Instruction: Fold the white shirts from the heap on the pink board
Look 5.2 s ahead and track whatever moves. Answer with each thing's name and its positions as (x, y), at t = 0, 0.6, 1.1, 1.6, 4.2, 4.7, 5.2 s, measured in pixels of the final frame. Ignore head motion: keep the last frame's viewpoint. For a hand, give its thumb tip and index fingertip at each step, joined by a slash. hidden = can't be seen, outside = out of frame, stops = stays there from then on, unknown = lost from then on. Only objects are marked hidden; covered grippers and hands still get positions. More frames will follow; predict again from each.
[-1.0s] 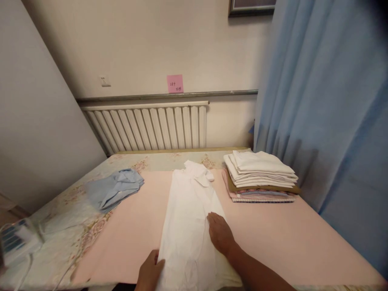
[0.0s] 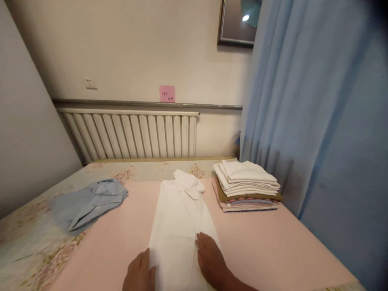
white shirt: (179, 230) (178, 214) (180, 215) (186, 217) (179, 214) (184, 219) (177, 220)
left hand: (149, 266)/(148, 251) (176, 239)/(179, 225) (180, 245)/(180, 228) (178, 240)/(179, 226) (170, 234)/(179, 219) (173, 240)/(180, 227) (149, 233)/(158, 220)
right hand: (204, 252)/(195, 241) (188, 200)/(184, 198) (184, 185)/(182, 185) (198, 161)/(199, 164) unknown

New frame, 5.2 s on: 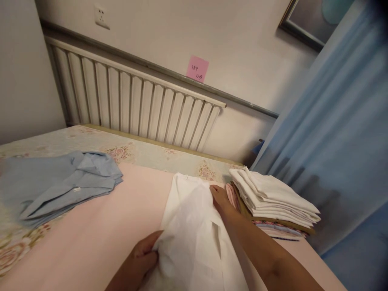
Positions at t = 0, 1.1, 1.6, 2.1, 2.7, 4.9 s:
white shirt: (195, 236) (192, 266) (193, 273) (189, 266) (182, 246) (197, 225)
left hand: (163, 262)/(176, 238) (158, 245)/(165, 218) (157, 243)/(161, 213) (154, 235)/(155, 207) (158, 238)/(161, 209) (178, 246)/(183, 245)
right hand: (215, 189)/(212, 191) outside outside outside (202, 237)/(201, 220) (212, 182)/(213, 180)

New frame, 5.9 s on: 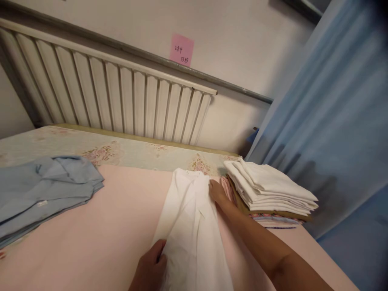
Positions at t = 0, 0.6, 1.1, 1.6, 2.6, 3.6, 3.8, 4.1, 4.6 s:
white shirt: (192, 230) (192, 231) (193, 236) (191, 259) (190, 274) (192, 277) (192, 276) (187, 275) (185, 273)
left hand: (163, 256)/(173, 247) (163, 258)/(171, 256) (163, 258)/(173, 252) (164, 259)/(167, 240) outside outside outside outside outside
right hand: (207, 190)/(207, 184) (204, 193)/(206, 184) (204, 193)/(207, 184) (218, 240)/(214, 223) outside/(234, 276) outside/(236, 275) outside/(237, 271) outside/(239, 269) (247, 285)/(236, 261)

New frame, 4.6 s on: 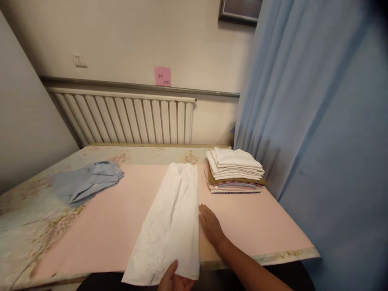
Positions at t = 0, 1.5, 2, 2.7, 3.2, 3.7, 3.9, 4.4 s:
white shirt: (173, 219) (175, 219) (180, 221) (180, 215) (181, 213) (181, 213) (181, 213) (181, 218)
left hand: (180, 260)/(186, 257) (140, 241)/(139, 242) (148, 269)/(149, 264) (171, 227)/(171, 217) (168, 229)/(169, 218) (168, 228)/(168, 218) (167, 228)/(168, 218) (168, 228)/(166, 226)

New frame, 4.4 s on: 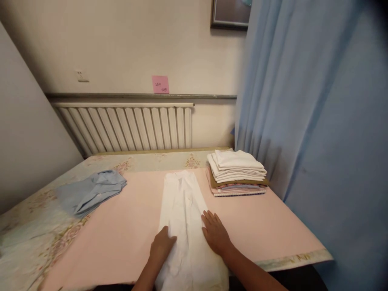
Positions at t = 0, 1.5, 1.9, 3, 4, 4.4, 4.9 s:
left hand: (173, 235)/(171, 233) (203, 239)/(201, 235) (185, 228)/(184, 216) stops

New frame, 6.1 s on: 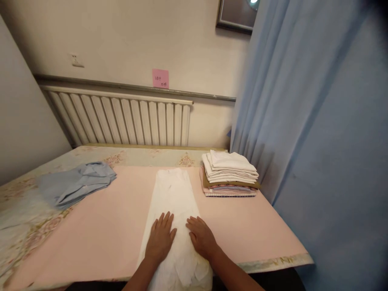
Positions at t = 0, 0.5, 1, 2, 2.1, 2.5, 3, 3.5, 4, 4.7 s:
white shirt: (176, 219) (176, 219) (176, 219) (176, 219) (176, 219) (170, 231) (170, 232) stops
left hand: (174, 229)/(173, 215) (190, 230)/(194, 217) (184, 240)/(190, 223) (136, 283)/(134, 278) (139, 283)/(136, 281) (142, 286)/(146, 284) (138, 281)/(142, 274) outside/(143, 262) (135, 275)/(151, 254) (157, 266)/(166, 254)
right hand: (193, 234)/(185, 226) (194, 231)/(185, 220) (195, 232)/(185, 222) (213, 245)/(212, 242) (213, 250)/(212, 247) (213, 268)/(210, 264) (210, 263)/(204, 254) (207, 256)/(199, 250) (203, 252)/(192, 245) (199, 254)/(191, 244)

